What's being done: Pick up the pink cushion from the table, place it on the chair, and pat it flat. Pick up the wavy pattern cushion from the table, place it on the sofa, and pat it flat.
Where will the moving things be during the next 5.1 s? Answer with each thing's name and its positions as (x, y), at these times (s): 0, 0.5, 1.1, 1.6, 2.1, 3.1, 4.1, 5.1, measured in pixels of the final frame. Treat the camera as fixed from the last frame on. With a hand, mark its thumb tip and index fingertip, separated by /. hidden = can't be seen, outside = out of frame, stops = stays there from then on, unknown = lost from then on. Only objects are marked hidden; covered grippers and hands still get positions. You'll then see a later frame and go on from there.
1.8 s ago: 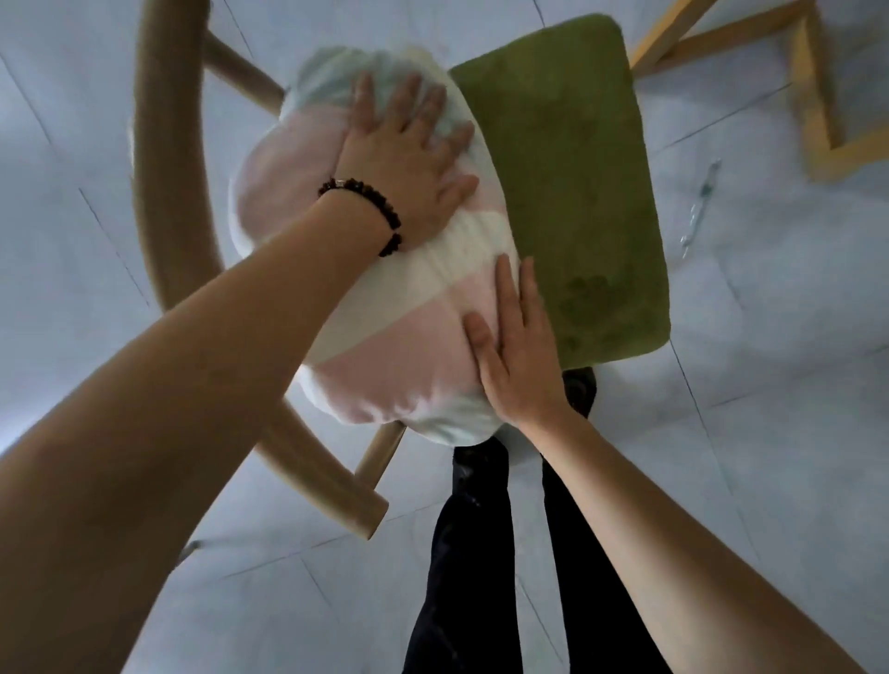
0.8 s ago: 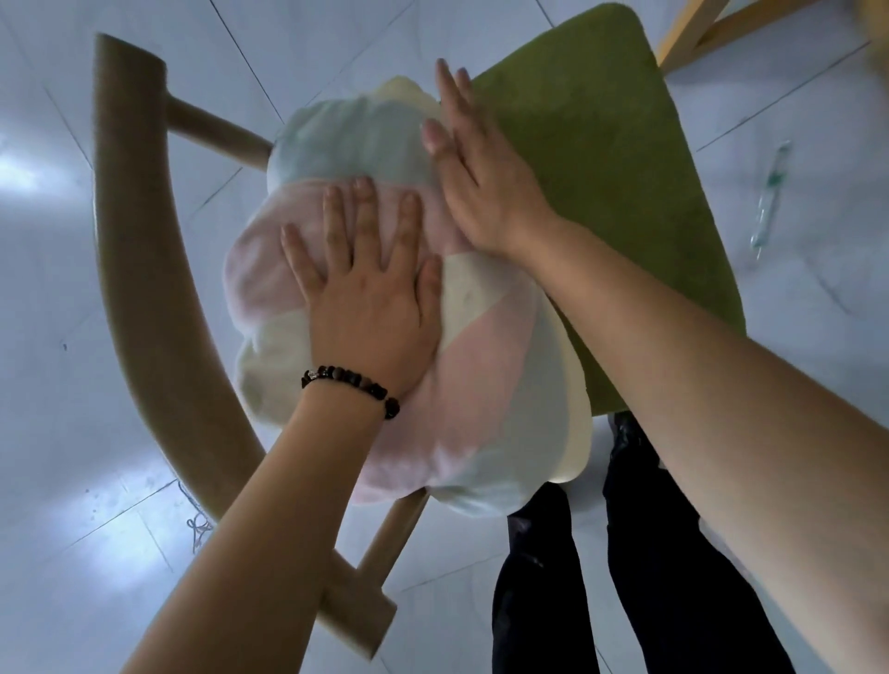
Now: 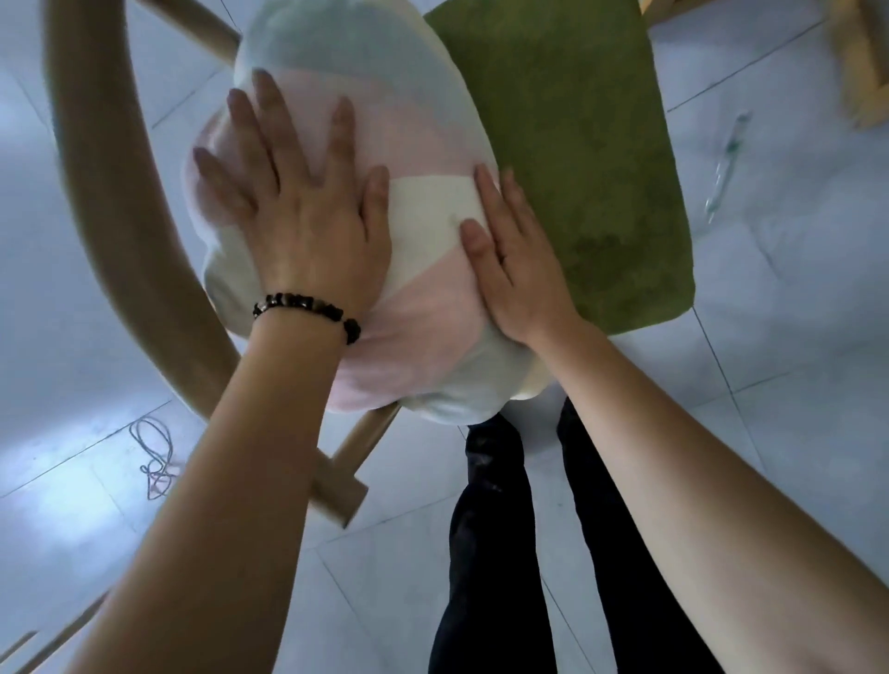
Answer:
pink pastel shell-shaped cushion: (368, 215) (375, 218) (372, 246) stops
wavy pattern cushion with grey back: hidden (379, 352) (656, 339) hidden hidden hidden hidden hidden
left hand: (370, 168)/(330, 102) (401, 265)/(335, 200) (362, 316)/(279, 242) unknown
right hand: (472, 221)/(484, 169) (499, 298)/(532, 253) (548, 420)/(591, 341) unknown

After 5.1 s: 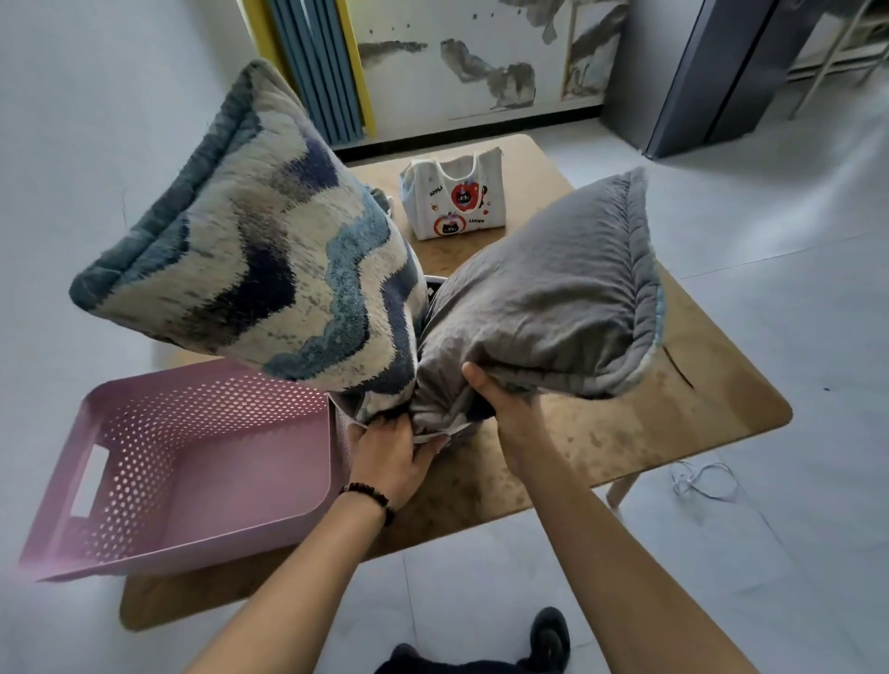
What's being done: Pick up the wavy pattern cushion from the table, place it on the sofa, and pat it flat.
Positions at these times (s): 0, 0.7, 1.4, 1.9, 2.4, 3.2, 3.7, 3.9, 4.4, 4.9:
wavy pattern cushion with grey back: hidden hidden (872, 164) (741, 416) hidden hidden hidden hidden hidden hidden
left hand: (446, 429)/(420, 425) (465, 423)/(428, 429) (544, 283)/(528, 257) (700, 316)/(741, 295) unknown
right hand: (454, 362)/(488, 343) (486, 315)/(509, 288) (888, 117)/(830, 115) outside unknown

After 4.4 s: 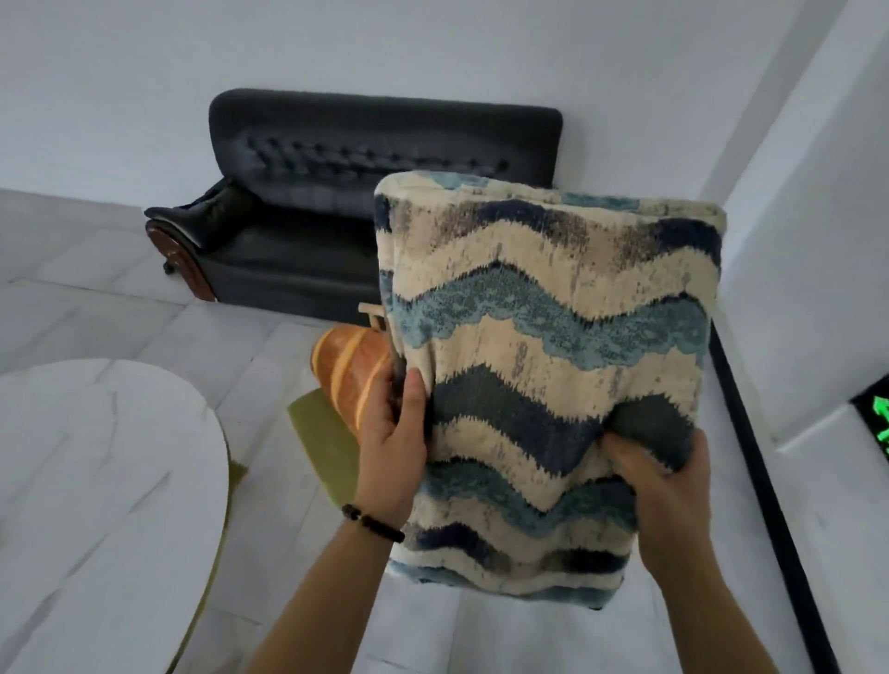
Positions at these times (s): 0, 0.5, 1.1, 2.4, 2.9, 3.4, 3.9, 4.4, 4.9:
wavy pattern cushion with grey back: (542, 389) (565, 182) (394, 94) (235, 110) (251, 139) (279, 173) (283, 181) (275, 171) (275, 171)
left hand: (414, 369)/(421, 349) (505, 178)/(502, 189) (344, 122)/(348, 124) (225, 119)/(237, 104) (232, 140)/(226, 135) (261, 179)/(261, 170) (262, 183)/(247, 189) (265, 175)/(264, 165) (277, 177)/(277, 169)
right hand: (603, 431)/(647, 411) (610, 186)/(608, 213) (433, 100)/(440, 102) (244, 127)/(246, 123) (281, 155)/(290, 153) (302, 177)/(314, 170) (301, 197)/(329, 198) (285, 177)/(294, 169) (296, 184)/(312, 174)

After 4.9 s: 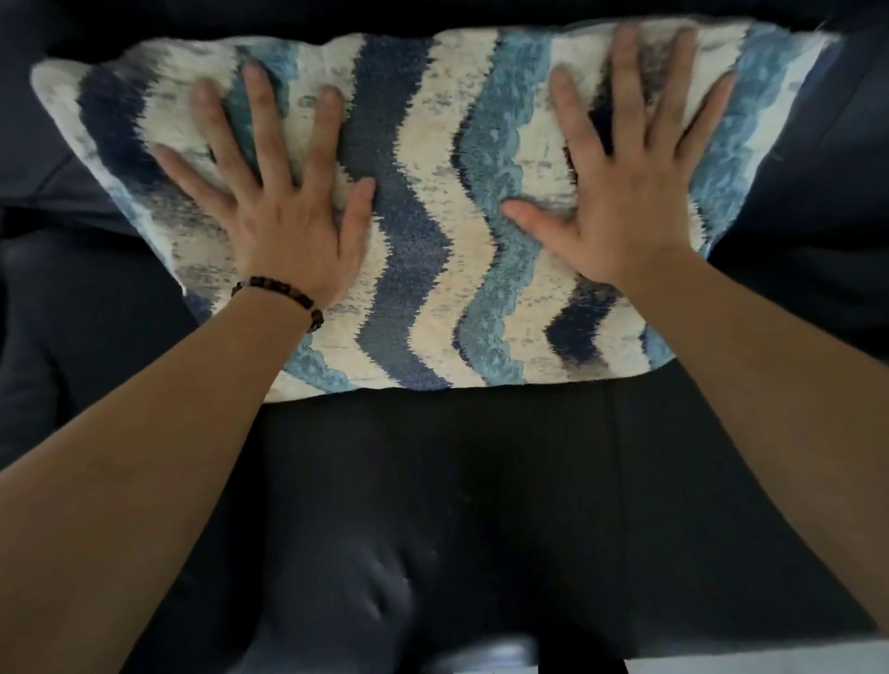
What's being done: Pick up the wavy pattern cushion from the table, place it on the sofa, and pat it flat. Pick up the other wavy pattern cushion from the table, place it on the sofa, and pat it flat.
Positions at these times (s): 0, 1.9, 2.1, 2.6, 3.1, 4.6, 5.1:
left hand: (365, 172)/(318, 90) (311, 174)/(218, 121) (325, 182)/(233, 117) unknown
right hand: (506, 201)/(575, 79) (539, 205)/(647, 141) (528, 220)/(619, 131) outside unknown

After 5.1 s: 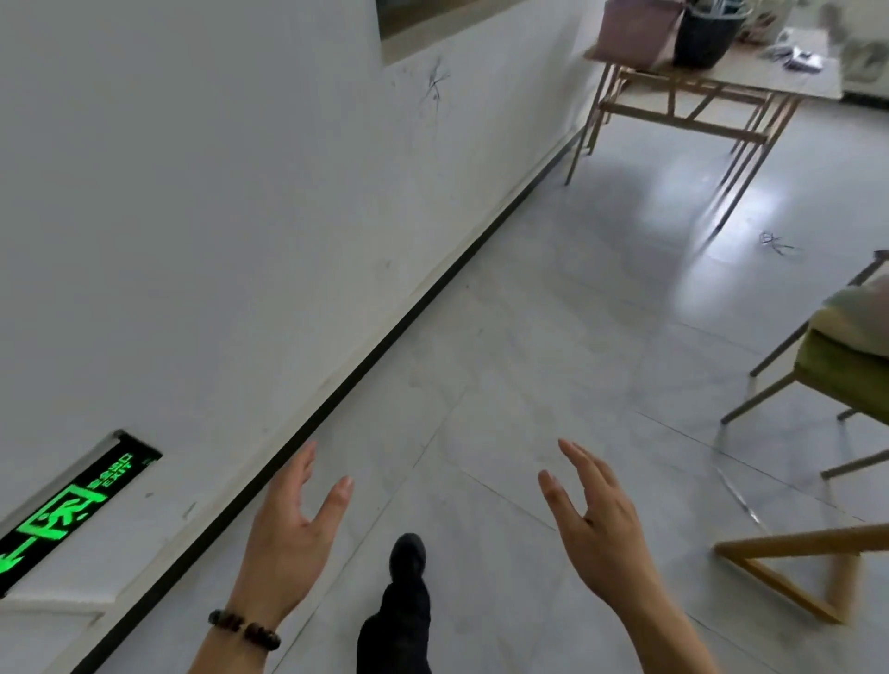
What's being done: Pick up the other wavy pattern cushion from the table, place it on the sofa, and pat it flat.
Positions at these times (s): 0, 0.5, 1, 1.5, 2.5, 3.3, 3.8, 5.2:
left hand: (349, 475)/(315, 431) (518, 170)/(512, 160) (586, 90)/(579, 84) (630, 61)/(623, 60) outside/(677, 3) outside outside outside/(804, 11)
right hand: (545, 475)/(558, 437) (649, 236)/(674, 229) (694, 125)/(713, 121) (728, 70)/(743, 68) (722, 14)/(733, 13) (726, 25)/(744, 19) outside (712, 19)/(714, 26)

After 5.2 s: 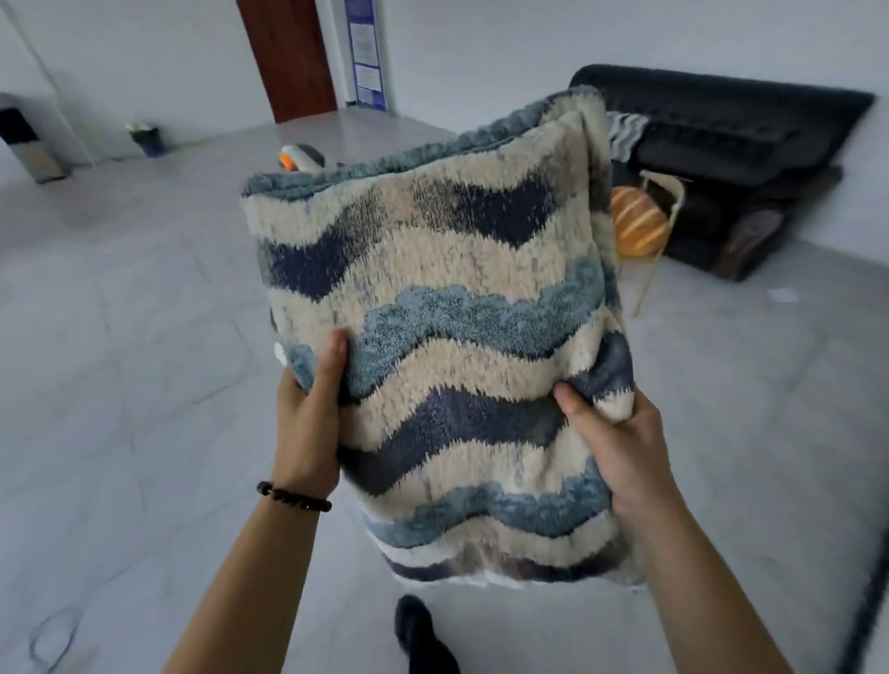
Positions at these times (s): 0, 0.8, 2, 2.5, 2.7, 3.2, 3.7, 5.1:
wavy pattern cushion with blue edge: (451, 354) (709, 148) (799, 71) (755, 77) (743, 79) (729, 90) (707, 113) (697, 147)
left hand: (347, 333)/(349, 327) (669, 125)/(660, 153) (768, 72)/(751, 81) (743, 81)/(749, 51) (719, 82)/(728, 69) (712, 87)/(715, 80) (681, 112)/(684, 108) (679, 145)/(679, 139)
right hand: (559, 394)/(562, 376) (760, 165)/(764, 167) (811, 89)/(820, 83) (755, 86)/(759, 88) (743, 83)/(751, 83) (740, 102)/(749, 99) (719, 121)/(724, 116) (696, 154)/(708, 143)

